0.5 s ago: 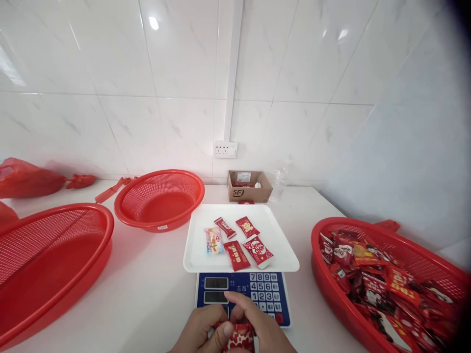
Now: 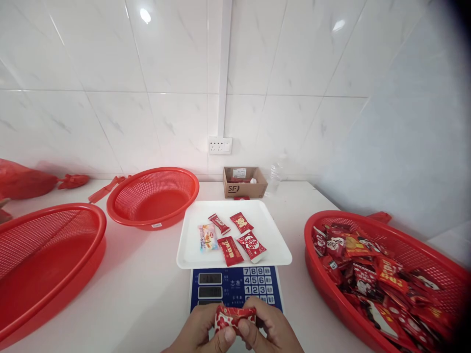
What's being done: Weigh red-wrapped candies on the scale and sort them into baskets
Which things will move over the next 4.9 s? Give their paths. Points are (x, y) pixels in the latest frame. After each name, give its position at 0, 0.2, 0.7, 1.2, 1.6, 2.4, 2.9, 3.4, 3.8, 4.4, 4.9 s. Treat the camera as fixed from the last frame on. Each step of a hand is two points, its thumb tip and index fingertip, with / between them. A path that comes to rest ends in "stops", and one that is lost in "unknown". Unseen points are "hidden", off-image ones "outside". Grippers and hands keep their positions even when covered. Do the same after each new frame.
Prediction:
red and white patterned candy: (235, 317) (235, 318) (233, 303) (230, 286) (224, 229) (236, 228) (232, 225) stops
pastel blue and pink candy: (208, 237) (208, 237) (208, 237) (208, 237) (208, 237) (208, 237) (208, 237) (214, 236) (210, 237) (206, 239) (219, 233)
left hand: (235, 326)/(230, 344) (235, 317)/(234, 344) (232, 284)/(225, 308) (232, 281)/(230, 288) (227, 231)/(224, 231) (242, 242)/(237, 218) (223, 229)/(221, 206) (217, 240)/(220, 225) (235, 240)/(231, 218) (208, 227)/(222, 222) (209, 237)/(225, 222)
right hand: (236, 315)/(243, 334) (238, 318)/(244, 338) (232, 305)/(238, 324) (239, 303)/(238, 317) (261, 274)/(255, 278) (248, 247)/(245, 229) (253, 243)/(253, 225) (290, 254)/(288, 237) (292, 257)/(290, 242) (292, 256)/(288, 243) (291, 257)/(286, 243)

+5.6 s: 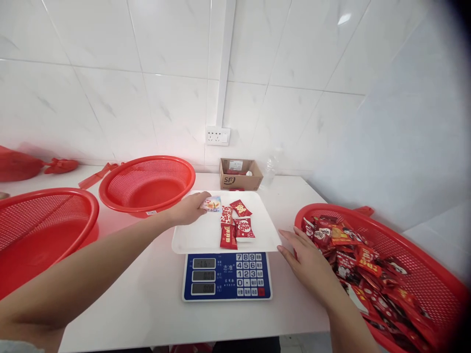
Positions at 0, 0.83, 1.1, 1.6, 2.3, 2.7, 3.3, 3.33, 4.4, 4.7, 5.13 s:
red and white patterned candy: (227, 214) (227, 214) (227, 214) (195, 197) (154, 176) (146, 171) (144, 173) (145, 173) hidden hidden hidden
pastel blue and pink candy: (212, 203) (175, 186) (173, 196) stops
red candy with gold lettering: (228, 235) (228, 235) (228, 235) (222, 228) (152, 176) (147, 164) (147, 167) (148, 167) (163, 199) stops
red candy with round white logo: (244, 228) (244, 228) (244, 228) (244, 228) (244, 228) (244, 228) (244, 228) (244, 228) (244, 228) (255, 220) (231, 202)
left hand: (207, 208)/(211, 200) (179, 186)/(175, 175) (229, 224)/(229, 203) (230, 224)/(228, 213) (160, 160)/(164, 161) (137, 157)/(143, 158) (136, 162)/(140, 163) (137, 163)/(140, 164) (254, 226)/(249, 201) (256, 223)/(254, 212) (237, 206)/(230, 199)

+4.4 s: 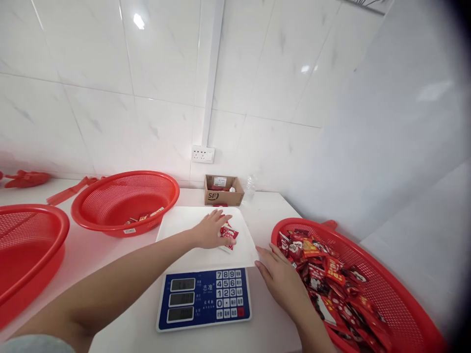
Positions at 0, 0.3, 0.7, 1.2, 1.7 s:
red candy with round white logo: (229, 235) (232, 235) (211, 218) (146, 212) hidden
round red plastic basket: (126, 202) (126, 202) (126, 202) (126, 202) (117, 194)
left hand: (234, 242)/(230, 217) (236, 239)/(235, 228) (218, 223)/(212, 216) (155, 199)/(152, 196) (130, 219)/(129, 212)

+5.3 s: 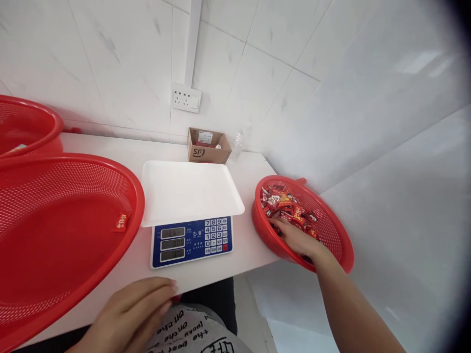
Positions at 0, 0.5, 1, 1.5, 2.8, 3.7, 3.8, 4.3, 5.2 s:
square red snack packet: hidden hidden hidden hidden (200, 229) (211, 231) (210, 234) (210, 234) (211, 230)
left hand: (169, 310)/(179, 293) (186, 264)/(195, 263) (171, 257)/(179, 257) (171, 255)/(179, 255) (197, 224)/(201, 227) (210, 231)/(215, 243) (208, 227)/(214, 244) (207, 226)/(205, 243) (189, 214)/(194, 237)
right hand: (275, 235)/(263, 220) (274, 222)/(268, 221) (260, 212)/(261, 203) (260, 213)/(261, 210) (207, 229)/(207, 239) (213, 242)/(215, 255) (212, 244)/(217, 258) (204, 249)/(206, 258) (202, 246)/(200, 251)

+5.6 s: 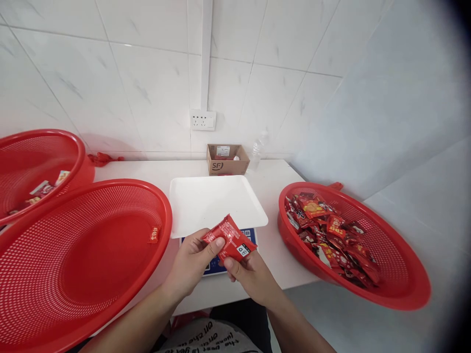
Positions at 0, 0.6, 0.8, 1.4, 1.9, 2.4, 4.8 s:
square red snack packet: (230, 241) (229, 243) (229, 244) (229, 247) (229, 230) (212, 211) (214, 197)
left hand: (226, 236)/(223, 250) (234, 248)/(238, 264) (235, 251)/(239, 264) (228, 243)/(238, 261) (222, 240)/(224, 259) (218, 253)/(220, 261) (188, 272)/(190, 281)
right hand: (223, 258)/(226, 265) (225, 261)/(223, 268) (223, 264)/(226, 273) (223, 269)/(222, 273) (234, 237)/(231, 237) (214, 219)/(209, 207) unknown

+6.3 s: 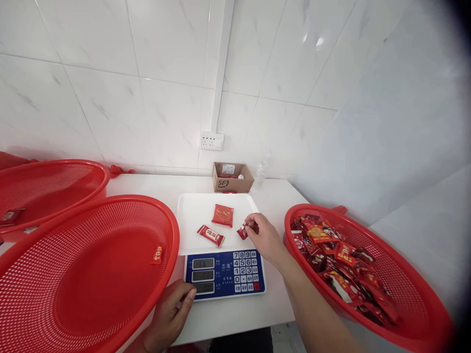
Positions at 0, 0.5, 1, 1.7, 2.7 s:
small maroon and white candy: (244, 230) (240, 221) (237, 222) (237, 223) hidden
right hand: (247, 225)/(245, 224) (239, 226)/(238, 215) (237, 228)/(235, 214) (237, 226)/(234, 214) (224, 236)/(213, 228)

